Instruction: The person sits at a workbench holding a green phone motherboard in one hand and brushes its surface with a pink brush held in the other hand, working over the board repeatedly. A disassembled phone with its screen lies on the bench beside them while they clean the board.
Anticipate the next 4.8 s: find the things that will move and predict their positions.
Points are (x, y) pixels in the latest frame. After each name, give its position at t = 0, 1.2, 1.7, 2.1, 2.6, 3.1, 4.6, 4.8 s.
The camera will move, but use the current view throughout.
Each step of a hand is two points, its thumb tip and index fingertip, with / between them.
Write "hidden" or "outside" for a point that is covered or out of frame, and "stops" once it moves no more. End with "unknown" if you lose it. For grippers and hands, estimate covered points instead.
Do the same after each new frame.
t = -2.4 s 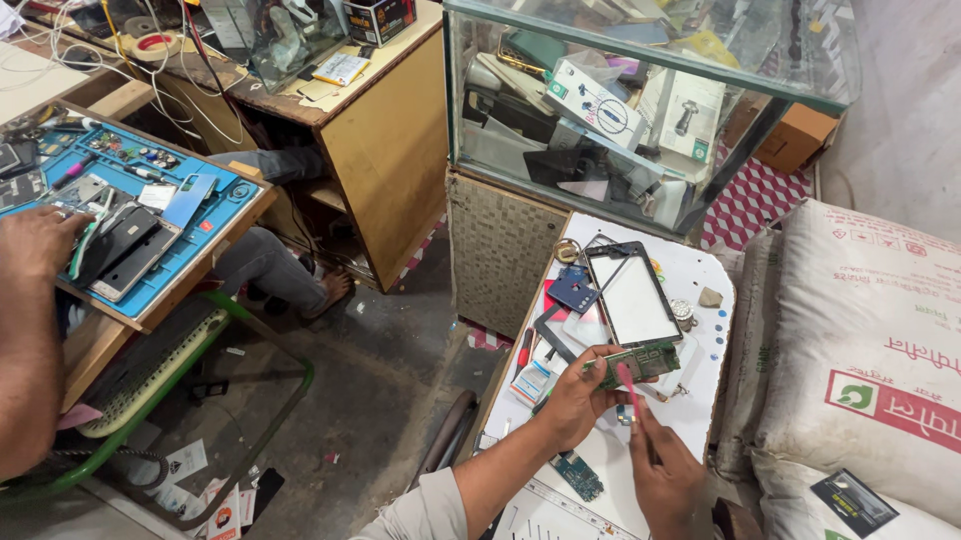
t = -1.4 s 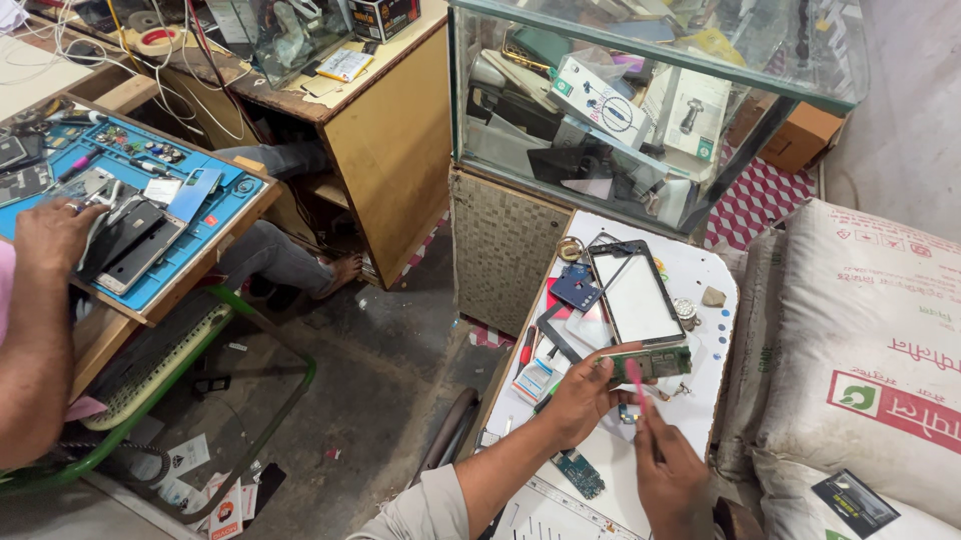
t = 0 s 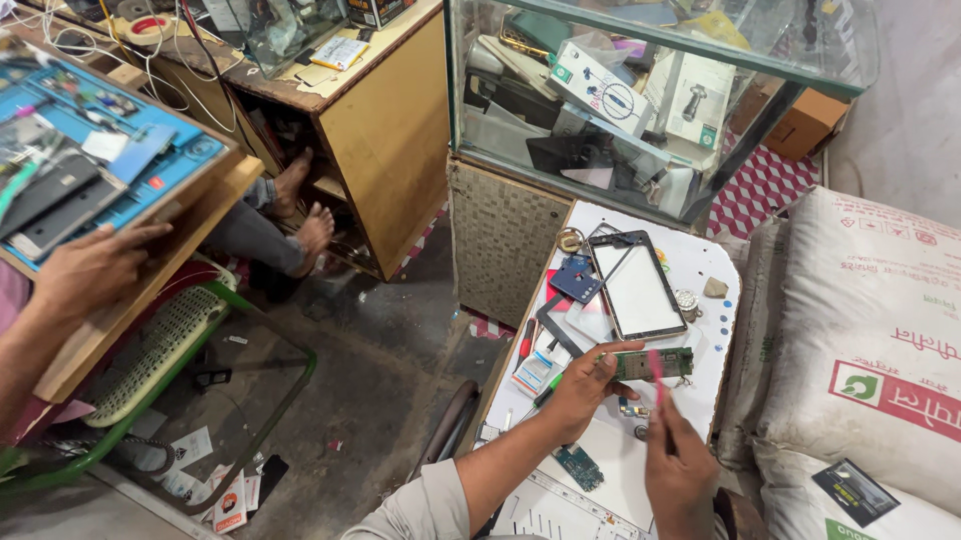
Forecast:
pink brush: (659, 381) (644, 384) (671, 383) (645, 388) (672, 384) (660, 387) (638, 389) (649, 393)
left hand: (609, 353)/(638, 350) (609, 352)/(633, 348) (613, 356)/(637, 353) (611, 357)/(636, 355) (611, 356)/(635, 356) (612, 356)/(636, 357) (611, 358)/(645, 367) (606, 358)/(642, 369)

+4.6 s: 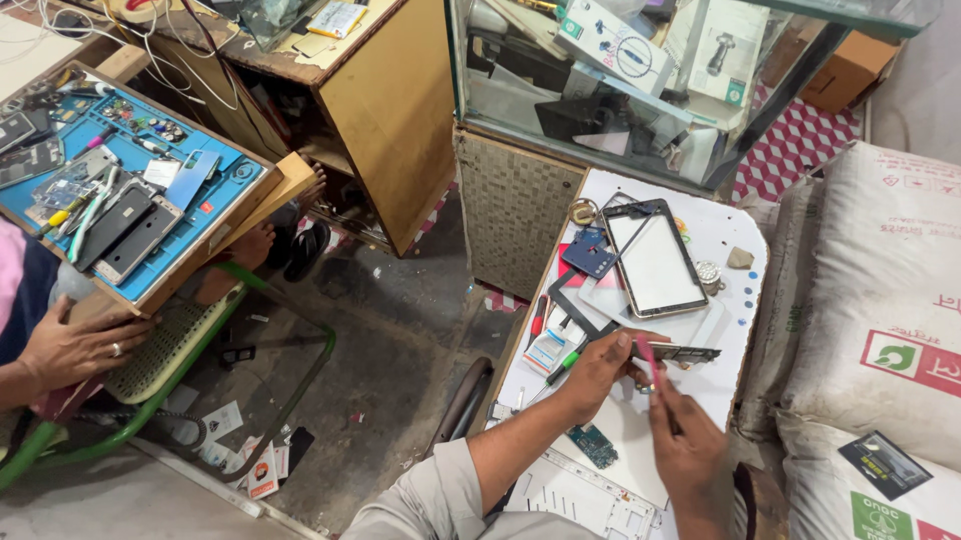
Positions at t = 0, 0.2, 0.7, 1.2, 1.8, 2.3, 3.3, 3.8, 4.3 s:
green phone motherboard: (673, 353) (673, 354) (672, 348) (677, 349) (670, 351) (665, 330) (673, 328) (679, 350) (684, 353)
pink brush: (653, 364) (665, 369) (684, 364) (657, 364) (656, 365) (678, 356) (651, 368) (687, 368) (705, 363)
left hand: (624, 333)/(661, 342) (619, 334)/(658, 344) (622, 333)/(660, 342) (626, 333)/(665, 339) (621, 328)/(657, 335) (617, 323)/(647, 313) (628, 330)/(649, 314) (636, 341)/(657, 328) (644, 341)/(664, 333)
right hand: (657, 400)/(666, 375) (664, 402)/(677, 375) (669, 399)/(681, 373) (666, 397)/(677, 369) (664, 401)/(676, 373) (664, 396)/(675, 370) (665, 400)/(675, 373) (683, 407)/(698, 378) (696, 400)/(712, 376)

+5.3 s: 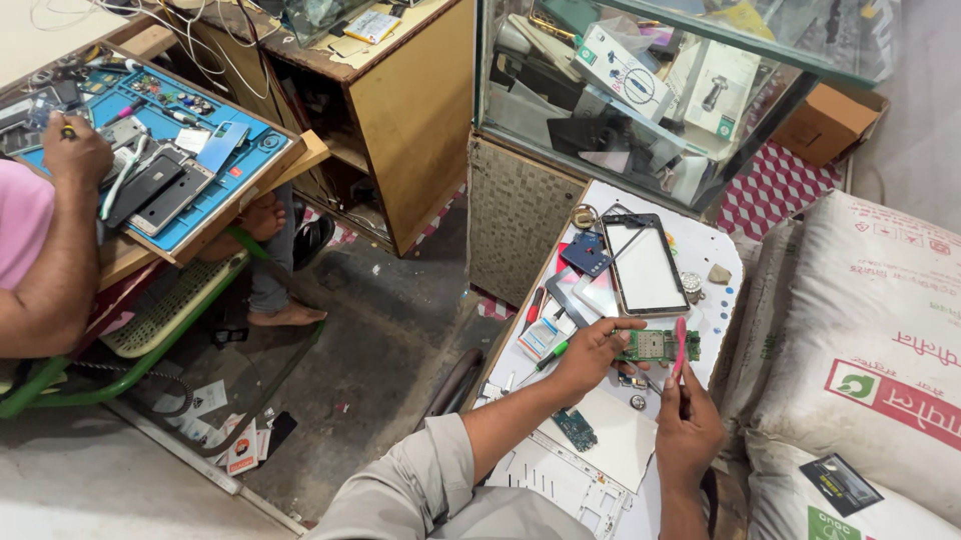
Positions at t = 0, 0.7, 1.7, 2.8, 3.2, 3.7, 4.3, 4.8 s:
green phone motherboard: (655, 345) (651, 341) (651, 337) (650, 327) stops
pink brush: (680, 353) (667, 343) stops
left hand: (627, 334)/(644, 328) (628, 330)/(639, 327) (629, 326)/(639, 321) (629, 331)/(637, 312) stops

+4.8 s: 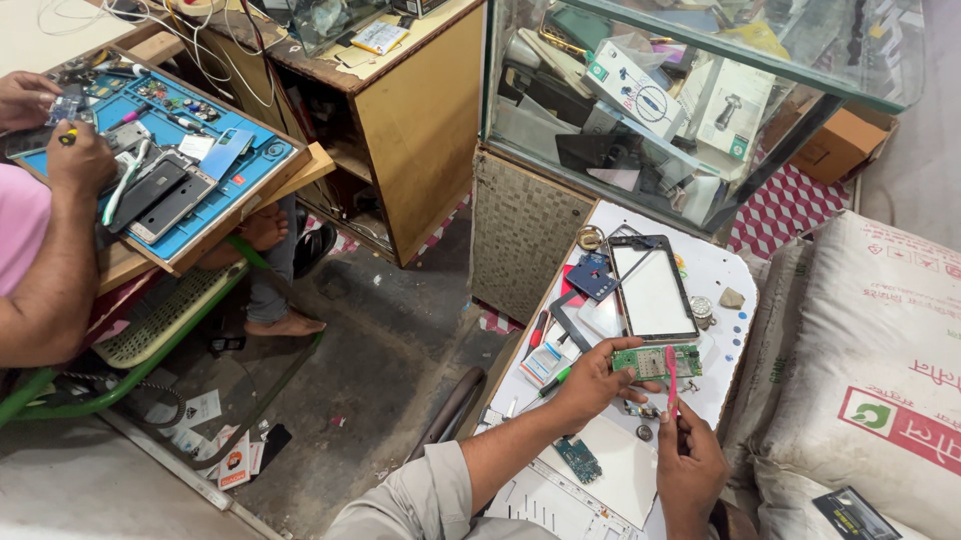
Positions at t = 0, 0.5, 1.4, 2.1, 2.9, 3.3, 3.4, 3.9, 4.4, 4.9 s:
pink brush: (673, 381) (673, 382) (672, 382) (672, 381) (692, 392) stops
left hand: (632, 367)/(641, 343) (637, 373)/(642, 347) (630, 364)/(641, 347) (631, 369)/(639, 343) (629, 381)/(642, 342) (629, 385)/(642, 342) (629, 386)/(642, 342) (630, 375)/(640, 342) (631, 363)/(638, 348) (629, 373)/(637, 347)

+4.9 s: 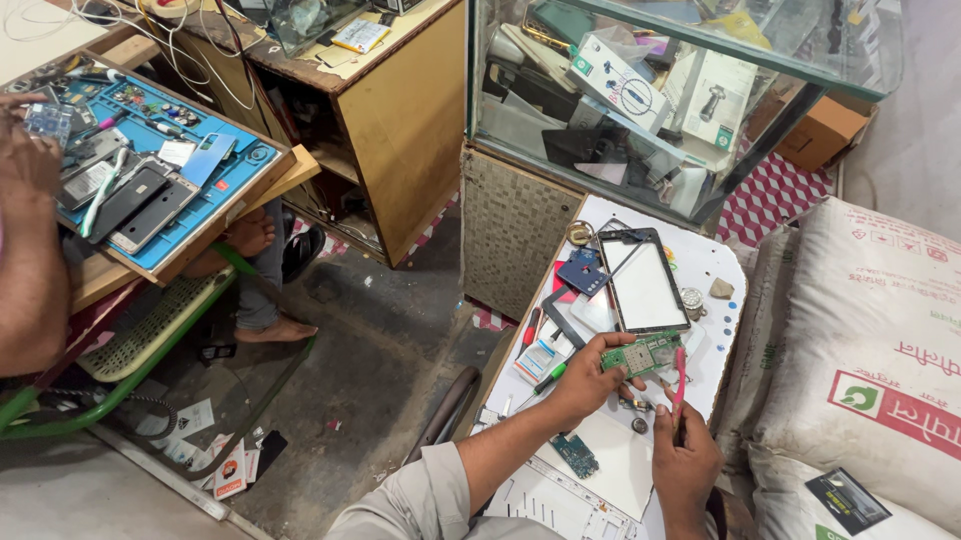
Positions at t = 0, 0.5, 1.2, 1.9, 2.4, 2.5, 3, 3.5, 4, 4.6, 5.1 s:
green phone motherboard: (640, 354) (639, 356) (654, 372) (635, 373) (636, 364) (636, 362) (635, 360) (639, 357) (638, 357) (638, 366) (634, 352)
pink brush: (680, 381) (680, 383) (631, 389) (615, 410) (620, 394) (620, 393) (625, 390) (626, 388) (623, 388) (633, 404) (701, 393)
left hand: (623, 366)/(631, 341) (623, 371)/(634, 340) (619, 367)/(643, 368) (622, 381)/(638, 359) (621, 379)/(639, 348) (621, 378)/(638, 345) (625, 381)/(640, 341) (618, 381)/(639, 342) (615, 387)/(639, 348) (612, 390)/(628, 360) (607, 371)/(619, 343)
right hand: (661, 410)/(672, 396) (662, 410)/(673, 395) (631, 396)/(639, 374) (621, 412)/(626, 391) (625, 404)/(629, 388) (625, 403)/(629, 386) (627, 400)/(631, 384) (627, 398)/(634, 383) (627, 399)/(633, 386) (631, 402)/(639, 397) (672, 406)/(665, 386)

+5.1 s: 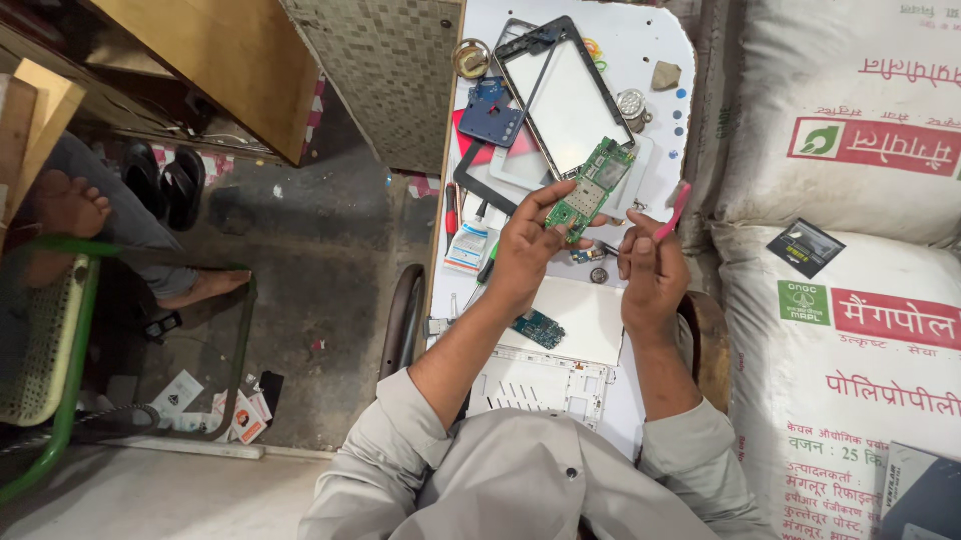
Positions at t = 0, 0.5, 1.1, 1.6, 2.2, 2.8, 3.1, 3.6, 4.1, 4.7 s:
green phone motherboard: (590, 191) (603, 173) (594, 158) (596, 156) (592, 163) (595, 164) (597, 173) (600, 174) (583, 161) (581, 153)
pink brush: (673, 214) (700, 188) (666, 170) (645, 158) (628, 159) (620, 163) (610, 174) (605, 179) (629, 159) (638, 137)
left hand: (565, 224)/(570, 185) (585, 209)/(583, 169) (579, 193)/(579, 155) (583, 193)/(583, 154) (580, 200)/(581, 159) (579, 201)/(583, 159) (579, 202)/(586, 157) (582, 197)/(592, 162) (573, 182)/(578, 147) (569, 177)/(574, 139)
right hand: (643, 240)/(631, 218) (656, 215)/(650, 199) (649, 137)/(623, 190) (615, 149)/(602, 166) (585, 159)/(590, 148) (576, 160)/(576, 147) (577, 158)/(583, 136) stops

